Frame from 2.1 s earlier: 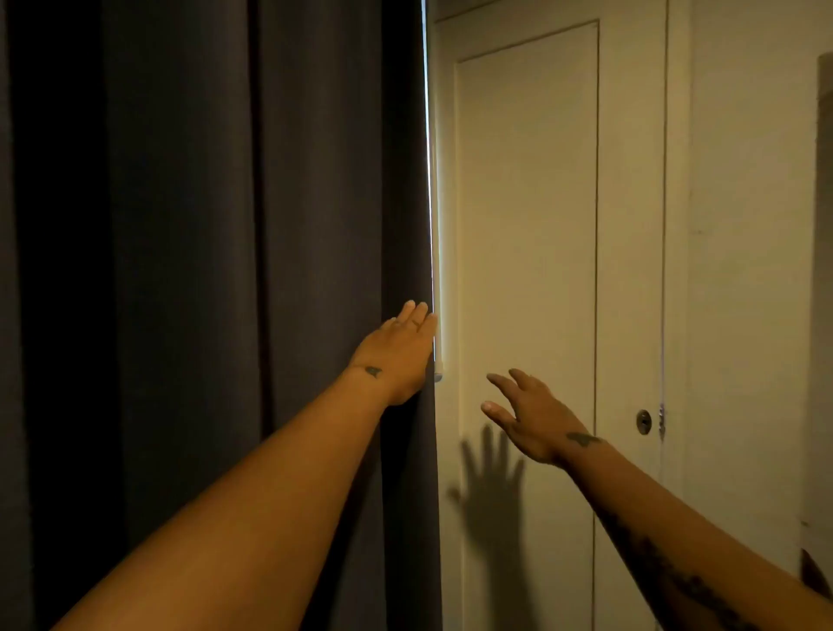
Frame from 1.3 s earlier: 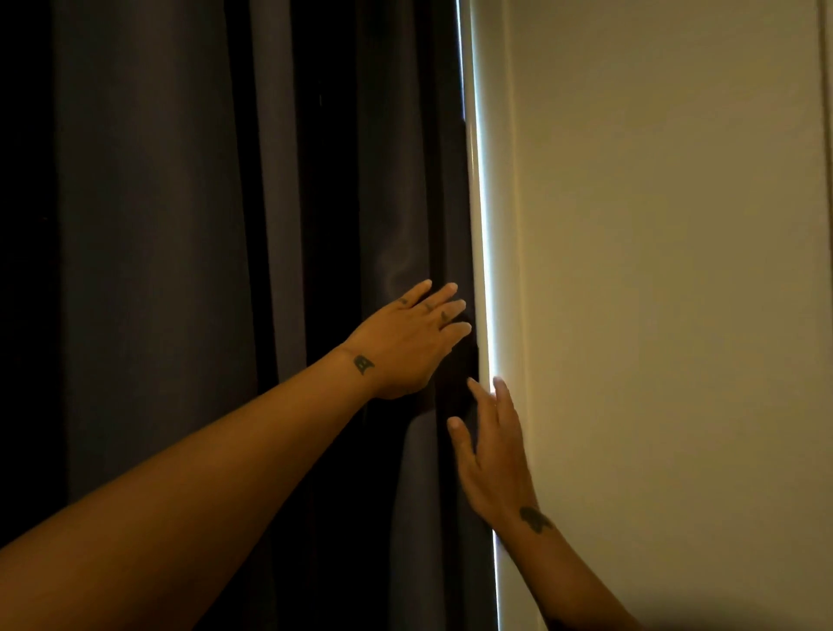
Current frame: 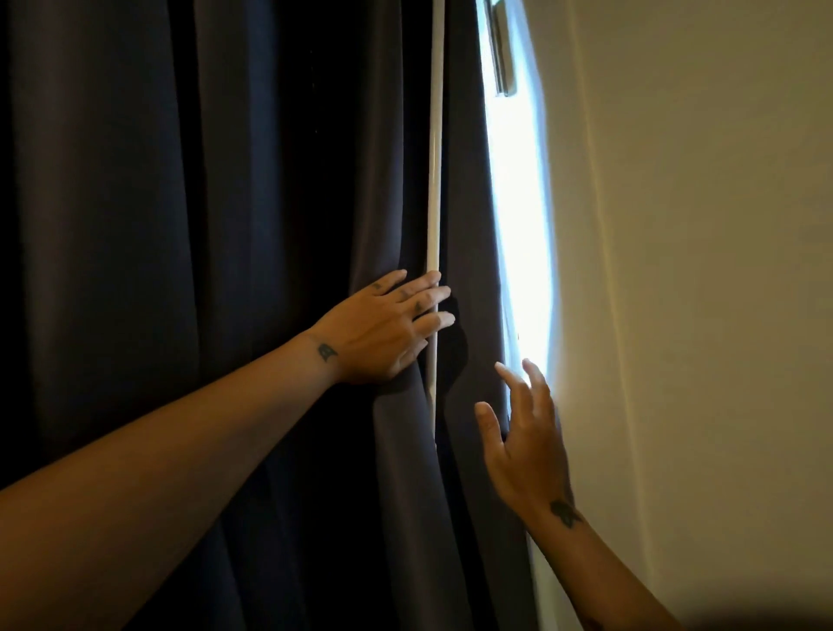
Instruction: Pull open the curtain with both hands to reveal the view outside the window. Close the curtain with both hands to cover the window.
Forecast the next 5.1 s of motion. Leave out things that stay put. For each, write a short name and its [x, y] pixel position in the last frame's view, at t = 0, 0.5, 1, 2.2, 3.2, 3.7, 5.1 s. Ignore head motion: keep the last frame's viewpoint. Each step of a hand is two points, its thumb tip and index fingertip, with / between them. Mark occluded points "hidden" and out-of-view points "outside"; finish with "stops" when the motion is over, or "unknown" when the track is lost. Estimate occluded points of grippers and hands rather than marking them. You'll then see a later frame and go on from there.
dark purple-gray curtain: [260, 312] [244, 314] [251, 281] outside hidden hidden hidden
left hand: [427, 336]/[440, 315] [415, 339]/[437, 298] [478, 311]/[484, 284] [157, 316]/[190, 279] unknown
right hand: [475, 398]/[494, 364] [431, 418]/[459, 376] [383, 467]/[412, 403] outside/[124, 368] unknown

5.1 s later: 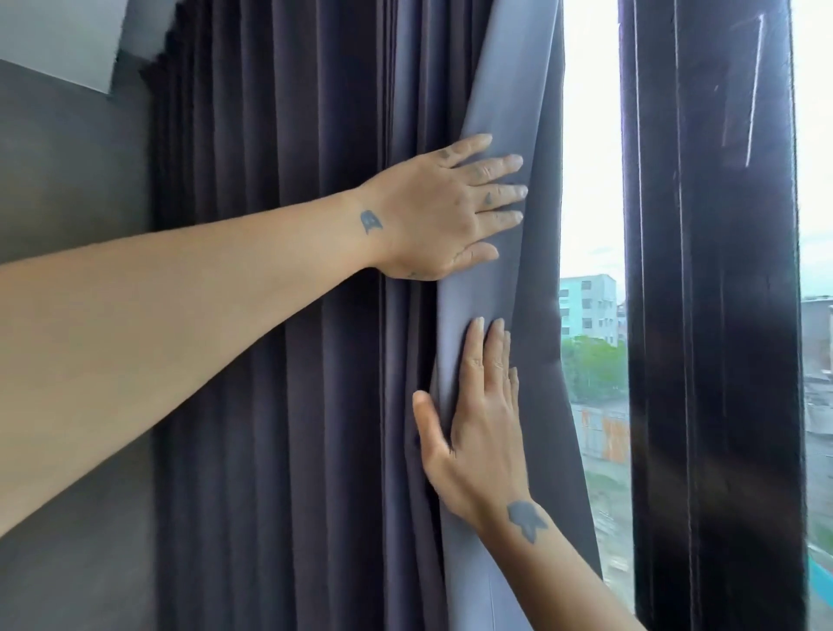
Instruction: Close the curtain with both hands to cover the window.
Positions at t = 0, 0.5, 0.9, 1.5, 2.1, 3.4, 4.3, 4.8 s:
dark purple-gray curtain: [364, 319] [294, 325] [260, 323] [237, 314] [223, 325] [188, 317] [193, 315] [201, 320]
left hand: [494, 249]/[513, 200] [406, 262]/[427, 222] [354, 270]/[376, 235] [293, 281]/[314, 251] [254, 289]/[269, 266] [207, 296]/[219, 278] [205, 302]/[214, 285] [219, 304]/[226, 287]
right hand: [418, 389]/[478, 315] [353, 375]/[389, 325] [302, 369]/[341, 330] [250, 357]/[283, 329] [222, 353]/[251, 332] [180, 345]/[204, 331] [187, 343]/[204, 330] [205, 345]/[216, 332]

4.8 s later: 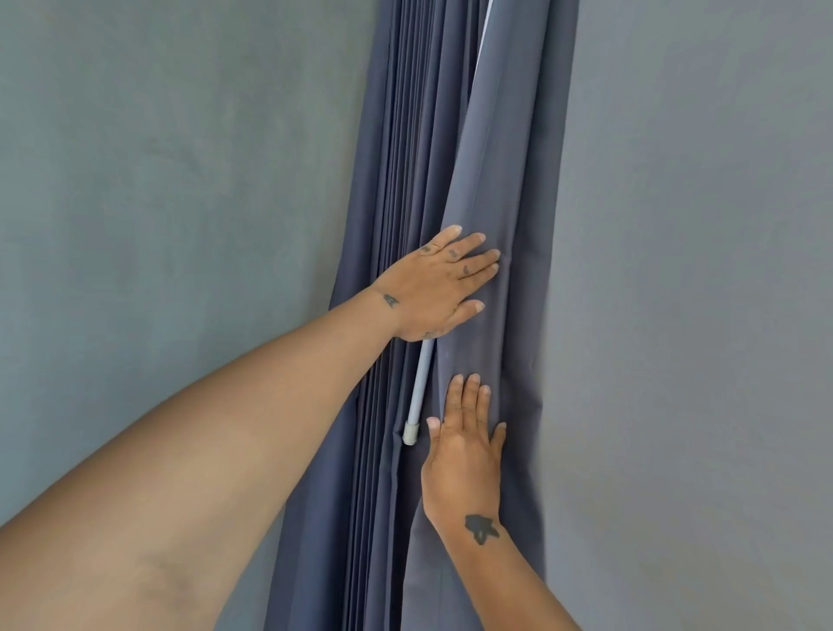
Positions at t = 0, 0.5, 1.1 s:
dark purple-gray curtain: [436, 338] [486, 375] [571, 506]
left hand: [486, 297]/[503, 251] [558, 319]/[572, 263] outside
right hand: [439, 410]/[472, 376] [498, 467]/[537, 414] unknown

